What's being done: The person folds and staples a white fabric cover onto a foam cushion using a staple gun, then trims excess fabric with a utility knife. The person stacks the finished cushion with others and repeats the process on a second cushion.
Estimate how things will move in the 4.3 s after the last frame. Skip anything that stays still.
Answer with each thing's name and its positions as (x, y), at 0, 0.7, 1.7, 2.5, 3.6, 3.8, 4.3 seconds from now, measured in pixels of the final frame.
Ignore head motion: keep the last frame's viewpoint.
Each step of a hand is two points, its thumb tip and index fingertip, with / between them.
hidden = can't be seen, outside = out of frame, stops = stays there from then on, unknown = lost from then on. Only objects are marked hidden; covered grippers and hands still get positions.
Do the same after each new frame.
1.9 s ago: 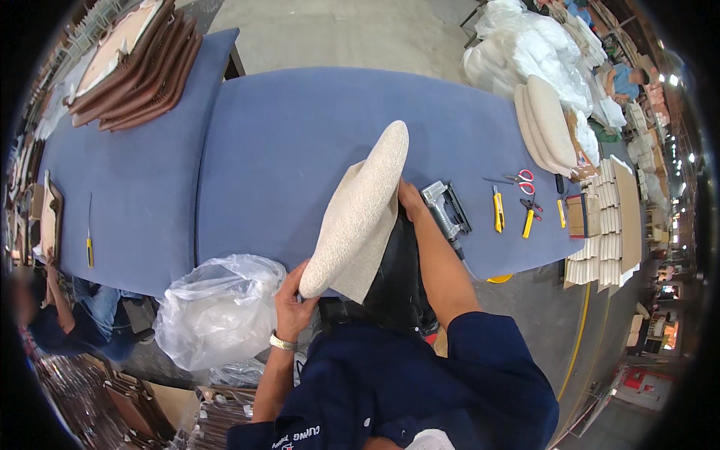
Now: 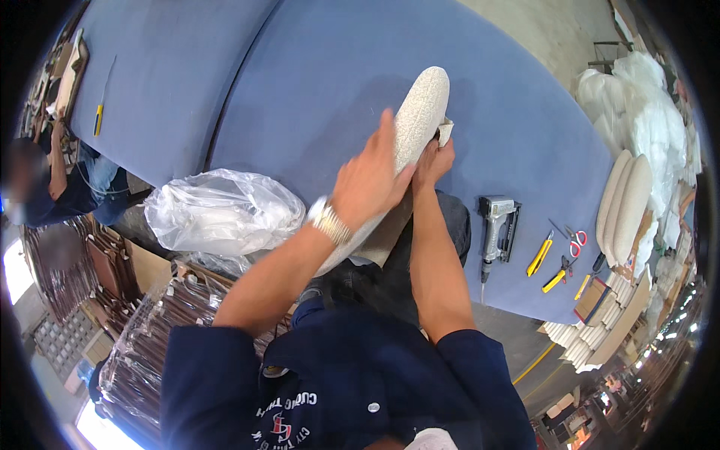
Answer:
cream fabric-covered cushion: (396, 169) (384, 228) (435, 229) (413, 219) (420, 217) (416, 220) (419, 231)
left hand: (409, 168)/(381, 114) (304, 226)/(306, 215) unknown
right hand: (436, 142)/(437, 133) (464, 218)/(465, 207) (476, 248)/(454, 257) (458, 207)/(434, 213) (442, 209)/(424, 199) (439, 211)/(427, 196) (483, 222)/(509, 206)

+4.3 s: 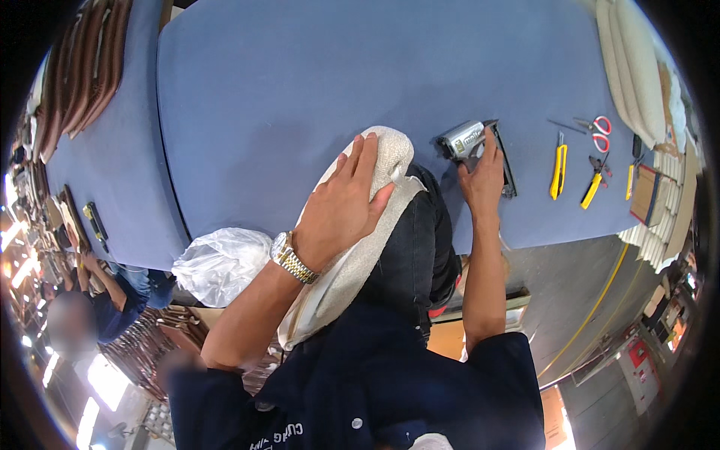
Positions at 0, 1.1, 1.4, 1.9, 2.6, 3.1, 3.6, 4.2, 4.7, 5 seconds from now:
cream fabric-covered cushion: (351, 234) (350, 226) (348, 223) (345, 238) (382, 196) (351, 212) (342, 220) (346, 211) (320, 221) (296, 218)
silver pneumatic staple gun: (478, 152) (439, 229) (438, 231) (429, 221) (486, 185) stops
left hand: (386, 187)/(366, 133) (382, 206)/(372, 138) (377, 209)/(371, 136) (371, 196)/(364, 132) (425, 89)/(388, 55) (385, 293)/(342, 258) (391, 269)/(333, 244) (374, 265)/(326, 242) (338, 271)/(298, 259) (317, 278)/(288, 269)
right hand: (467, 165)/(487, 131) (420, 242)/(421, 184) (419, 239)/(417, 180) (422, 247)/(424, 178) (369, 250)/(372, 254) (356, 280)/(378, 291) (363, 287)/(380, 304) (364, 274)/(380, 278) (326, 272)/(347, 282) (305, 266)/(328, 277)

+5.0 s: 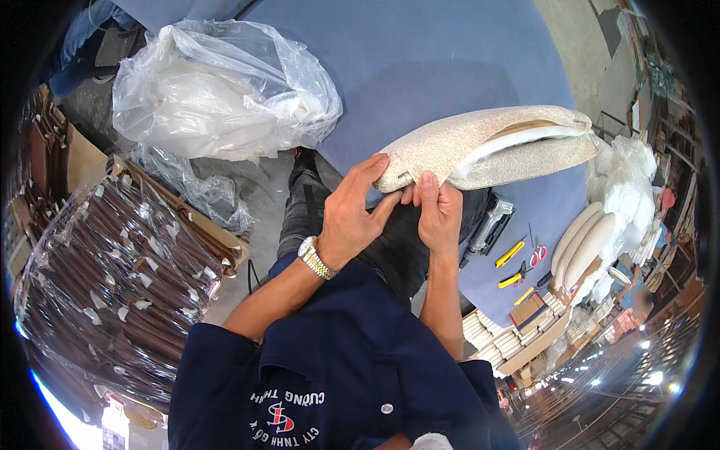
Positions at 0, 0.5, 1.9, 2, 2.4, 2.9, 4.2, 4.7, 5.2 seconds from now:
cream fabric-covered cushion: (486, 146) (488, 143) (485, 148) (485, 145) (486, 146) (486, 149) (492, 160) (487, 160) (487, 151)
left hand: (394, 192)/(388, 159) (393, 187)/(403, 154) (400, 199)/(414, 171) (398, 201)/(412, 171) (397, 202)/(412, 171) (395, 204)/(413, 166) (407, 198)/(399, 142) (419, 213)/(403, 145) (397, 212)/(403, 171)
right hand: (426, 175)/(412, 200) (437, 168)/(417, 197) (455, 182)/(432, 208) (456, 179)/(430, 206) (452, 176)/(428, 208) (445, 187)/(422, 214) (477, 226)/(495, 223) (484, 217)/(501, 215) (479, 167)/(481, 150)

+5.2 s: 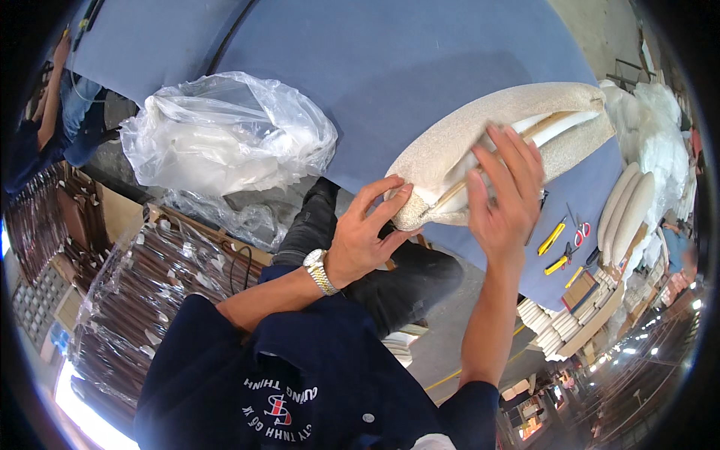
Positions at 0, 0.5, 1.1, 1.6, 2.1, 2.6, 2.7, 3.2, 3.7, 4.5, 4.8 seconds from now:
cream fabric-covered cushion: (493, 148) (470, 118) (481, 128) (485, 126) (494, 145) (496, 145) (494, 143) (502, 154) (509, 153) (512, 177) (498, 187)
silver pneumatic staple gun: (536, 214) (536, 214) (536, 214) (529, 215) (528, 219) (467, 235) (462, 232) (456, 257) (459, 230) (511, 244) (511, 244)
left hand: (411, 230)/(407, 189) (396, 202)/(386, 166) (402, 208)/(394, 175) (393, 199)/(390, 169) (403, 205)/(404, 176) (404, 210)/(410, 178) (402, 209)/(408, 177) (400, 221)/(416, 188) (407, 211)/(413, 180) (431, 219)/(420, 196) (445, 238)/(433, 215)
right hand: (485, 170)/(484, 151) (434, 127)/(427, 117) (437, 136)/(436, 133) (517, 204)/(538, 196) (516, 217)/(525, 207) (447, 249)/(457, 224) (444, 247)/(454, 222) (449, 266)/(456, 230) (443, 240)/(452, 217) (511, 219)/(487, 205) (468, 205)/(468, 229)

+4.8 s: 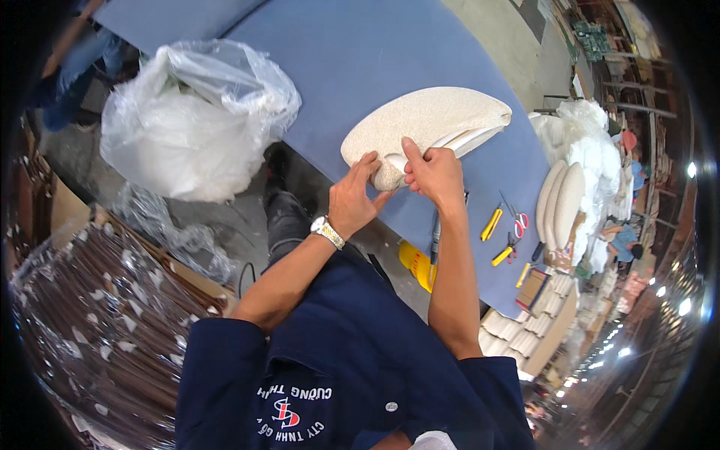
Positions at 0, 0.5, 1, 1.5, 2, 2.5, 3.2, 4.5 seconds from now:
cream fabric-covered cushion: (428, 127) (423, 122) (423, 120) (424, 117) (432, 108) (428, 115) (432, 112) (430, 120)
silver pneumatic staple gun: (439, 231) (439, 231) (439, 231) (439, 231) (439, 231) (439, 231) (439, 231) (424, 194)
left hand: (389, 191)/(376, 160) (394, 191)/(389, 151) (392, 189)/(379, 147) (385, 182)/(370, 139) (378, 168)/(359, 128) (375, 173)/(361, 147) (377, 160)/(354, 125) (375, 175)/(371, 132)
right hand: (405, 136)/(408, 170) (415, 157)/(408, 183) (409, 167)/(404, 177) (398, 160)/(389, 170) (383, 154)/(376, 157) (382, 163)/(375, 162) (381, 164)/(367, 158) (414, 212)/(420, 193)

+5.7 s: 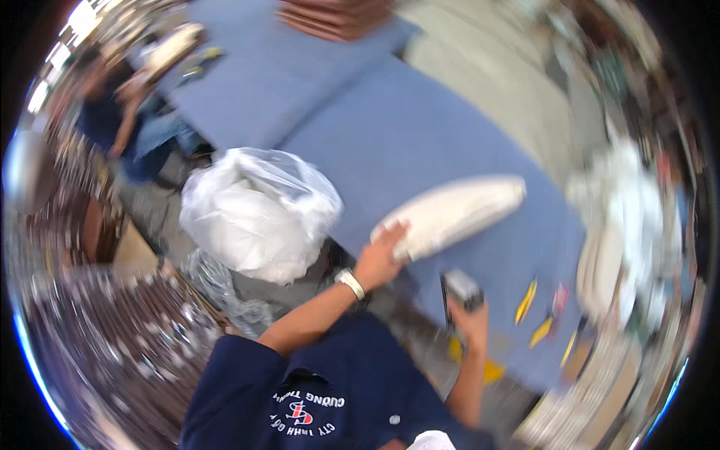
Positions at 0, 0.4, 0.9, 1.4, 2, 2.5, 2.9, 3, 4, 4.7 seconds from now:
cream fabric-covered cushion: (450, 214) (450, 206) (453, 212) (427, 236) (424, 240) (437, 232) (438, 237) (440, 242) (447, 239) (447, 237)
silver pneumatic staple gun: (461, 295) (485, 291) (485, 291) (485, 291) (485, 291) (485, 291) (485, 291) (485, 291) (501, 269) (500, 268)
left hand: (404, 258)/(404, 221) (413, 244)/(414, 205) (403, 270)/(412, 226) (353, 292)/(360, 252) (477, 204)/(475, 201) (471, 222)/(470, 206) (471, 235)/(469, 209) (473, 239)/(466, 214) (464, 252)/(475, 221) (460, 256)/(476, 221)
right hand: (444, 298)/(456, 285) (512, 239)/(511, 236) (515, 192)/(500, 223) (483, 205)/(472, 225) (481, 222)/(463, 233) (478, 225)/(459, 235) (476, 236)/(461, 243) (474, 268)/(471, 269) (488, 279)/(497, 255) (489, 276)/(495, 253)

